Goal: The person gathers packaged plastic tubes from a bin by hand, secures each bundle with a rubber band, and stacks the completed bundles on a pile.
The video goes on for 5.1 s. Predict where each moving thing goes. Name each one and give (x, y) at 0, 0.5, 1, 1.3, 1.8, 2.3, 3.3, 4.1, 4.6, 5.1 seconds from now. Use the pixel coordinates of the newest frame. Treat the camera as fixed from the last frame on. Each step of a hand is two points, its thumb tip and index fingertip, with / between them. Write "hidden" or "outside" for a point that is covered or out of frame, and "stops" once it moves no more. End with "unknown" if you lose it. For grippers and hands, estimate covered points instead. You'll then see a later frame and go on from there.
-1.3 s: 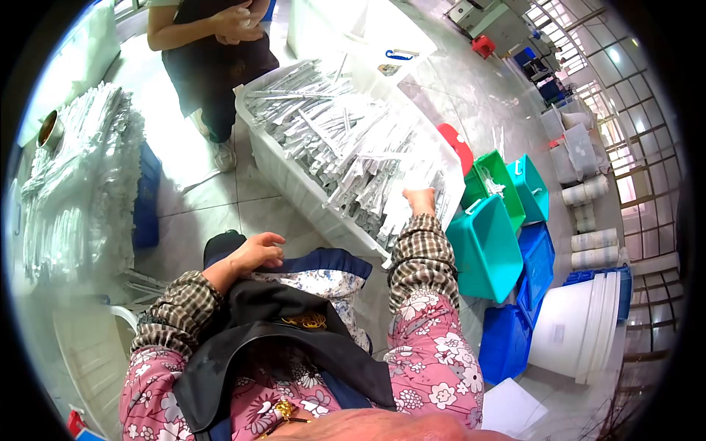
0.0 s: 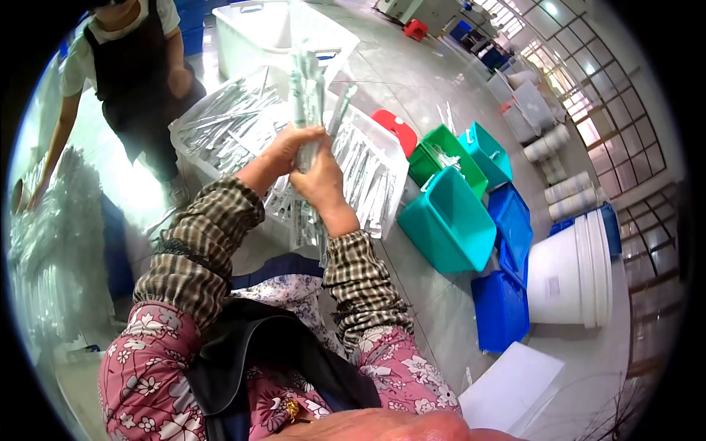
bundle of white packaged plastic tubes: (310, 149) (254, 243) (284, 256) (283, 276) (278, 270) (279, 257) (258, 268) (242, 281) (142, 263) (151, 261)
left hand: (323, 129)/(326, 132) (251, 223)/(265, 224) (284, 258)/(310, 258) (266, 252)/(307, 254) (270, 264)/(307, 258) (286, 250)/(311, 202) (278, 266)/(280, 235) (259, 263)/(258, 243) (124, 237)/(124, 215) (139, 239)/(139, 213)
right hand: (293, 168)/(323, 130) (247, 232)/(268, 228) (292, 145)/(281, 158) (287, 189)/(270, 192) (364, 210)/(360, 163) (299, 157)/(284, 130) (244, 211)/(239, 194) (206, 226)/(210, 203) (295, 318)/(291, 312) (287, 321)/(288, 318)

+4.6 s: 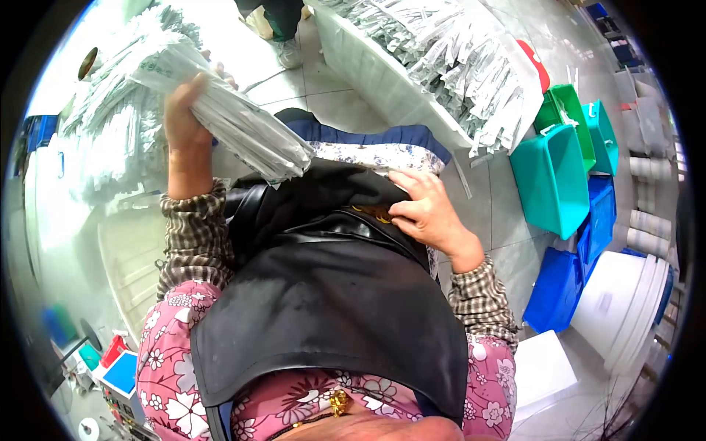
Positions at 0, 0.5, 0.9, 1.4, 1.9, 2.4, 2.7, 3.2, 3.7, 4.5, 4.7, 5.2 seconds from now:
bundle of white packaged plastic tubes: (221, 112) (235, 108) (267, 106) (338, 139) (327, 134) (343, 150) (338, 151) (327, 164) (354, 101) (339, 83) (351, 86) (330, 90)
thin yellow rubber band: hidden hidden (398, 188) (423, 122) (425, 124) (404, 154) (398, 158) hidden hidden (352, 2) (350, 51) hidden
left hand: (201, 78)/(207, 56) (224, 78)/(230, 51) (285, 112)/(297, 71) (376, 157)/(387, 114) (349, 168)/(389, 129) (361, 182)/(397, 150) (360, 181)/(390, 152) (371, 165)/(376, 147) (375, 139)/(370, 70) (323, 6)/outside (342, 63)/(338, 61) (362, 117)/(343, 60)
right hand: (399, 219)/(398, 210) (385, 220)/(388, 216) (402, 187)/(402, 182) (394, 107)/(402, 81) (446, 133)/(447, 132) (407, 165)/(405, 147) (376, 184)/(387, 85) (364, 154)/(359, 137) (397, 29)/(396, 21) outside outside (353, 0)/outside

